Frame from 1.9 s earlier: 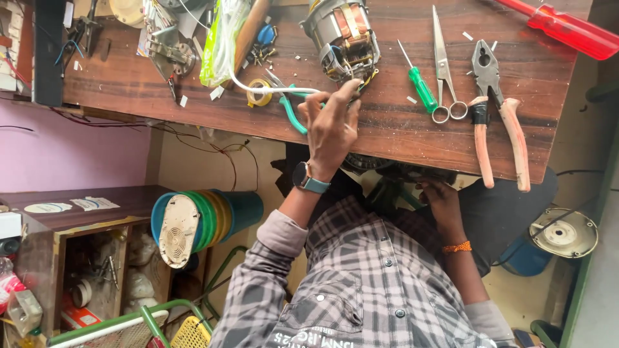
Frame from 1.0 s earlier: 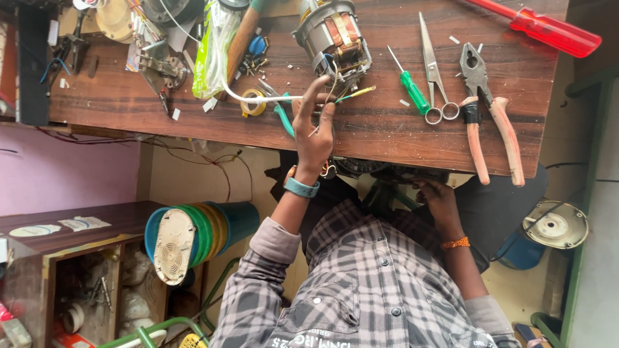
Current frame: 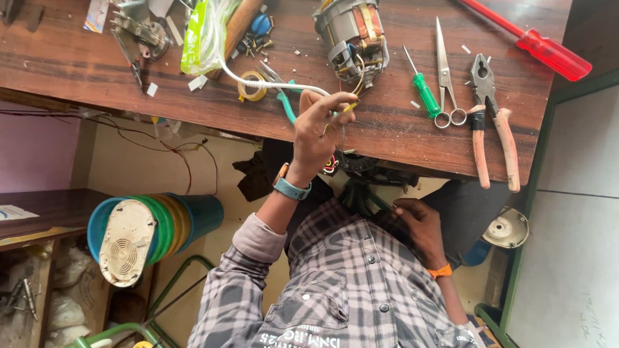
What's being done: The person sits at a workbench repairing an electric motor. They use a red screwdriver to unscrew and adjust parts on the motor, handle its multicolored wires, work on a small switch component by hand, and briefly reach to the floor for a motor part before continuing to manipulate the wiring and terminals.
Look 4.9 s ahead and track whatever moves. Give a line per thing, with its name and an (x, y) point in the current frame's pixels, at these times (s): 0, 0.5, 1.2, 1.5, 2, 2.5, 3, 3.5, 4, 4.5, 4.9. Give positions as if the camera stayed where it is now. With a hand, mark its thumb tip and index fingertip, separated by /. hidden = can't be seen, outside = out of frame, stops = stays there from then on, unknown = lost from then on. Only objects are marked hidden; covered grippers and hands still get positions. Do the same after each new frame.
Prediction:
electric motor: (352, 37) (352, 37) (352, 37) (352, 37) (352, 37) (352, 37) (351, 18) (351, 15) (355, 15) (353, 8) (354, 10)
multicolored wires with yellow-sleeved terminal: (344, 110) (380, 131) (381, 124) (387, 129) (387, 117) (367, 73) (364, 76) (359, 75) (365, 72) stops
small metal screw: hidden (415, 143) (397, 128) (395, 128) (391, 112) hidden hidden hidden hidden hidden hidden
left hand: (349, 115)/(350, 99) (386, 135)/(384, 128) (386, 127)/(385, 122) (384, 132)/(384, 125) (383, 123)/(382, 114) (360, 83)/(361, 67) (366, 84)/(369, 56) (367, 80)/(370, 61) (377, 74)/(372, 60) (377, 71)/(373, 60) (373, 75)/(378, 56)
right hand: (396, 208)/(393, 202) (418, 142)/(422, 135) (401, 130)/(404, 123) (399, 130)/(401, 122) (399, 113)/(413, 99) (374, 73)/(381, 66) (373, 73)/(378, 67) (371, 70)/(377, 72) (376, 65)/(381, 70) (377, 66)/(384, 62) (382, 67)/(386, 65)

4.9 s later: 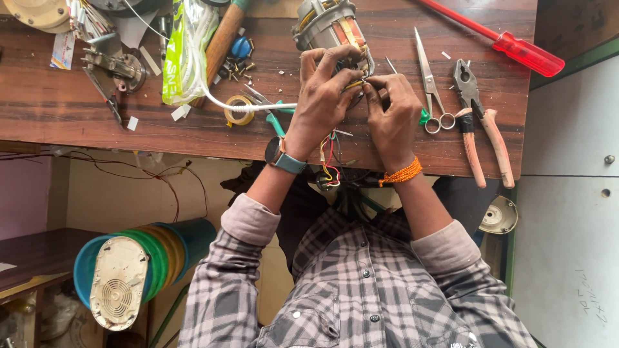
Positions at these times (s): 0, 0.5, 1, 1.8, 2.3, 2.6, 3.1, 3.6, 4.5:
electric motor: (332, 31) (333, 33) (336, 23) (334, 17) stops
long red screwdriver: (489, 35) (489, 35) (489, 35) (562, 27) (452, 176) (448, 169) (440, 172) (437, 172) (432, 171)
multicolored wires with yellow-sleeved terminal: (352, 86) (358, 94) (336, 142) (336, 146) (328, 138) stops
left hand: (358, 92)/(361, 74) (361, 87)/(376, 71) (364, 76)/(372, 69) (358, 74)/(373, 65) (351, 71)/(362, 65) (347, 72)/(361, 63) (349, 71)/(360, 63) (350, 69)/(360, 67) (352, 71)/(360, 73)
right hand: (367, 84)/(370, 82) (366, 80)/(374, 78) (410, 73)/(411, 78) outside/(615, 58) (496, 221)/(500, 217) (486, 217)/(491, 209) (475, 218)/(481, 211) (471, 221)/(476, 211) (465, 221)/(471, 212)

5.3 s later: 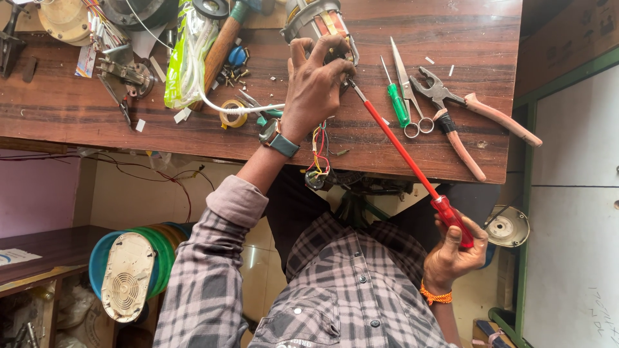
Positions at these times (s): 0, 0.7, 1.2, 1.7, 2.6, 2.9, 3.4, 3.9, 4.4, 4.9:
electric motor: (319, 27) (318, 26) (320, 25) (319, 27) (319, 38) (321, 40) (322, 34) (318, 35) stops
multicolored wires with yellow-sleeved terminal: (320, 141) (322, 141) (322, 139) (321, 137) (305, 138) (297, 138) (298, 139) (303, 131) stops
left hand: (342, 77)/(350, 77) (343, 76)/(350, 75) (341, 77)/(349, 72) (342, 83)/(346, 66) (347, 86)/(345, 72) (350, 86)/(346, 77) (354, 86)/(345, 66) (346, 87)/(339, 73) (342, 88)/(339, 72) (342, 89)/(337, 76)
right hand: (454, 226)/(463, 219) (452, 226)/(461, 218) (450, 229)/(460, 218) (453, 228)/(461, 219) (467, 232)/(475, 224) (470, 239)/(480, 221) (460, 239)/(494, 226) (479, 235)/(465, 222) (470, 229)/(487, 213) (460, 230)/(482, 217)

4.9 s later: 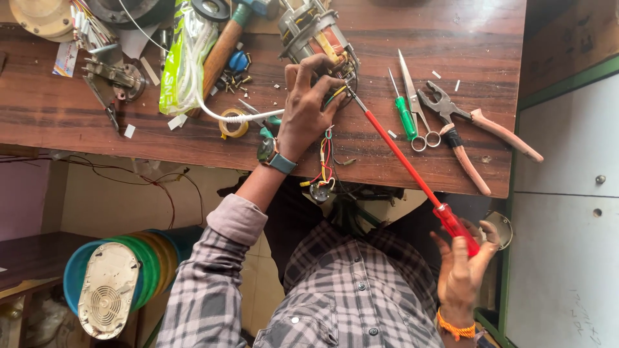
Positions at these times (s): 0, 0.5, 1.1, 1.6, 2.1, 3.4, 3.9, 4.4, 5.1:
electric motor: (318, 41) (318, 42) (334, 53) (339, 52) (346, 65) (353, 82) (352, 85) (360, 85) (368, 92)
long red screwdriver: (420, 180) (424, 180) (430, 179) (437, 176) (443, 190) (410, 212) (414, 207) (401, 217) (412, 222)
multicolored wires with yellow-sleeved terminal: (327, 145) (326, 146) (321, 165) stops
left hand: (345, 97)/(340, 85) (351, 99)/(340, 86) (341, 43)/(323, 15) (350, 29)/(333, 0) (344, 24)/(339, 24) (351, 47)/(347, 41) (356, 53)/(351, 45) (361, 53)/(351, 47) (370, 58)/(363, 53)
right hand: (459, 238)/(478, 225) (477, 237)/(472, 226) (478, 237)/(474, 224) (476, 238)/(498, 226) (490, 245)/(509, 233) (435, 261)/(423, 247) (427, 248)/(434, 231) (415, 252)/(399, 237) (423, 233)/(403, 240)

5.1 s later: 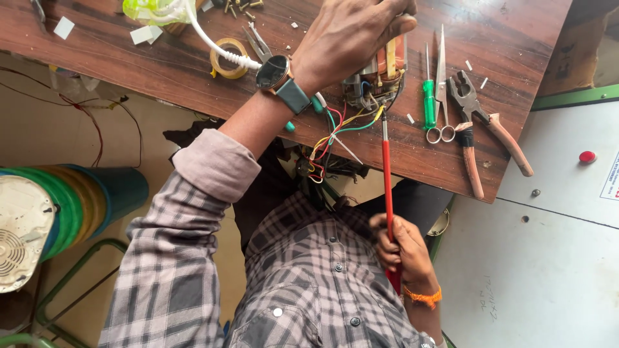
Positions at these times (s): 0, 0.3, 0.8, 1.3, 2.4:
electric motor: (379, 60) (381, 65) (381, 71) (382, 75) (381, 67)
left hand: (411, 23)/(401, 13) (413, 30)/(403, 17) (411, 39)/(406, 25) (415, 42)/(403, 27) unknown
right hand: (398, 217)/(375, 220) (398, 202)/(399, 190) (401, 206)/(379, 208) (392, 201)/(380, 219) (395, 186)/(377, 197)

